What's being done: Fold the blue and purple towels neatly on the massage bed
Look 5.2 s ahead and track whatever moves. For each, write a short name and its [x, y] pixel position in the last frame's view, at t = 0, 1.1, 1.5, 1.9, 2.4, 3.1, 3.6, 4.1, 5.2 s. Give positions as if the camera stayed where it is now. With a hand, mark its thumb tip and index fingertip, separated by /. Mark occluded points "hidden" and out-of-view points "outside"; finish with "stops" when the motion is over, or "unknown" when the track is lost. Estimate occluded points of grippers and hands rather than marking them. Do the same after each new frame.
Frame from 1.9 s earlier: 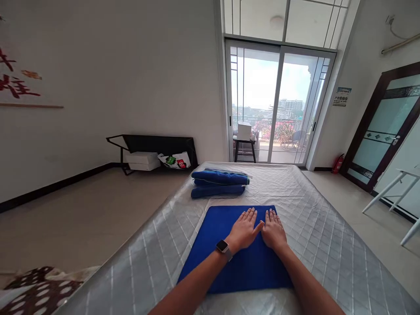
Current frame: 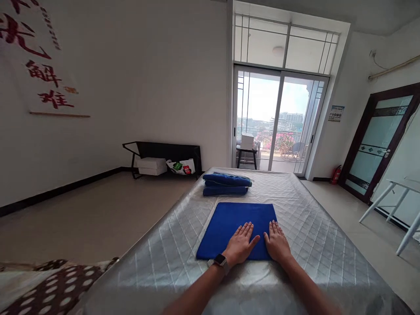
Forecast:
blue towel: [240, 228] [242, 230] [243, 226] [251, 230] [276, 242] [280, 170] [275, 185] stops
blue towel: [224, 191] [224, 191] [224, 191] [224, 191] [224, 191] [224, 191] [224, 191] [224, 191] [223, 215]
left hand: [255, 237]/[253, 226] [204, 255]/[206, 262] [197, 248]/[205, 249] [200, 253]/[208, 255] [217, 216]/[215, 213] [260, 156]/[259, 157] [257, 195]/[258, 196] [244, 206]/[249, 205] [223, 220]/[228, 216]
right hand: [265, 233]/[269, 222] [282, 255]/[280, 260] [286, 243]/[280, 243] [309, 238]/[301, 233] [356, 234]/[348, 222] [309, 159]/[307, 159] [298, 196]/[295, 194] [292, 196]/[289, 196] [244, 236]/[234, 225]

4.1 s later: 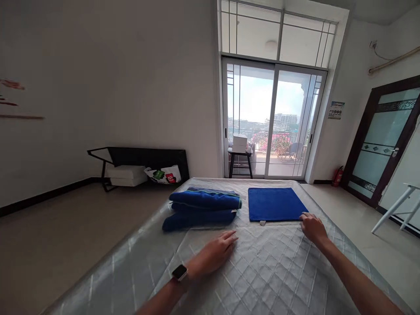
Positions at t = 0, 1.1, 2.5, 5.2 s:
blue towel: [198, 220] [179, 293] [186, 294] [231, 309]
left hand: [231, 244]/[239, 239] [181, 301]/[194, 284] outside unknown
right hand: [303, 221]/[297, 220] outside/[203, 310] [232, 306]/[227, 304] [349, 297]/[338, 290]

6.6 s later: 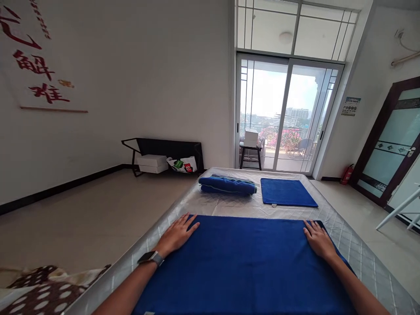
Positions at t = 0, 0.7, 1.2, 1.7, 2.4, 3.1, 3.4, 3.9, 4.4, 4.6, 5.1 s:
right hand: [304, 227]/[303, 218] [231, 229]/[234, 217] [302, 226]/[303, 218] [317, 226]/[319, 218] [281, 228]/[283, 218] [262, 231]/[266, 218] [247, 251]/[254, 234] [333, 254]/[334, 242] [246, 262]/[249, 239] [264, 257]/[268, 238] [328, 255]/[329, 242]

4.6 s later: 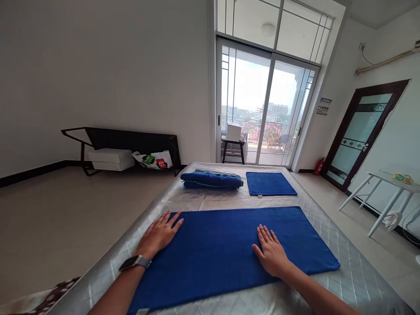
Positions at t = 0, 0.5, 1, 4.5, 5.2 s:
blue towel: [234, 251] [234, 251] [234, 251] [215, 249] [197, 255]
right hand: [252, 242]/[255, 226] [304, 233]/[305, 222] [250, 220]/[251, 210] [202, 193]/[196, 193] [168, 210]/[164, 210]

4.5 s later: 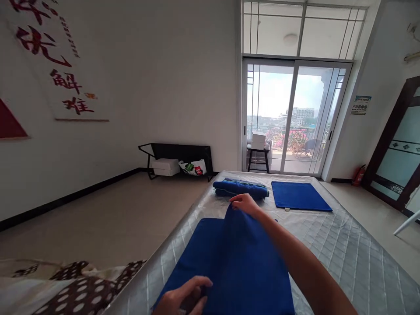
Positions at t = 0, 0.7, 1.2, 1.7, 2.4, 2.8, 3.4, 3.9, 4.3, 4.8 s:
blue towel: [243, 261] [223, 263] [231, 264] [361, 261] [260, 277] stops
right hand: [231, 202]/[226, 201] [203, 215]/[200, 215] [247, 192]/[242, 191] [357, 161]/[351, 158] [241, 221]/[237, 218] [288, 263]/[288, 245] [282, 236]/[285, 225] stops

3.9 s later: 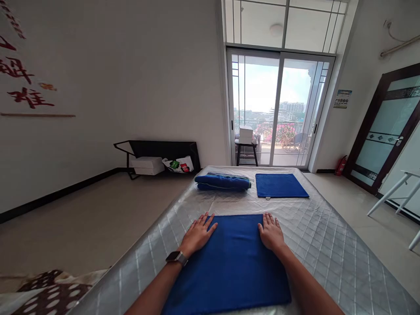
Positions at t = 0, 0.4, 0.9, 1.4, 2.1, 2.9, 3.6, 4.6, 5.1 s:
left hand: [214, 225]/[213, 214] [242, 225]/[243, 215] [218, 229]/[212, 218] [212, 229]/[207, 218] [255, 241]/[253, 228] [227, 247]/[223, 231] [209, 269]/[201, 248] [233, 231]/[228, 219] [218, 228]/[212, 217]
right hand: [259, 223]/[263, 213] [259, 225]/[263, 214] [259, 224]/[264, 214] [262, 236]/[266, 223] [262, 243]/[266, 227] [265, 261]/[270, 241] [264, 260]/[270, 241] [259, 235]/[265, 222] [256, 221]/[261, 212]

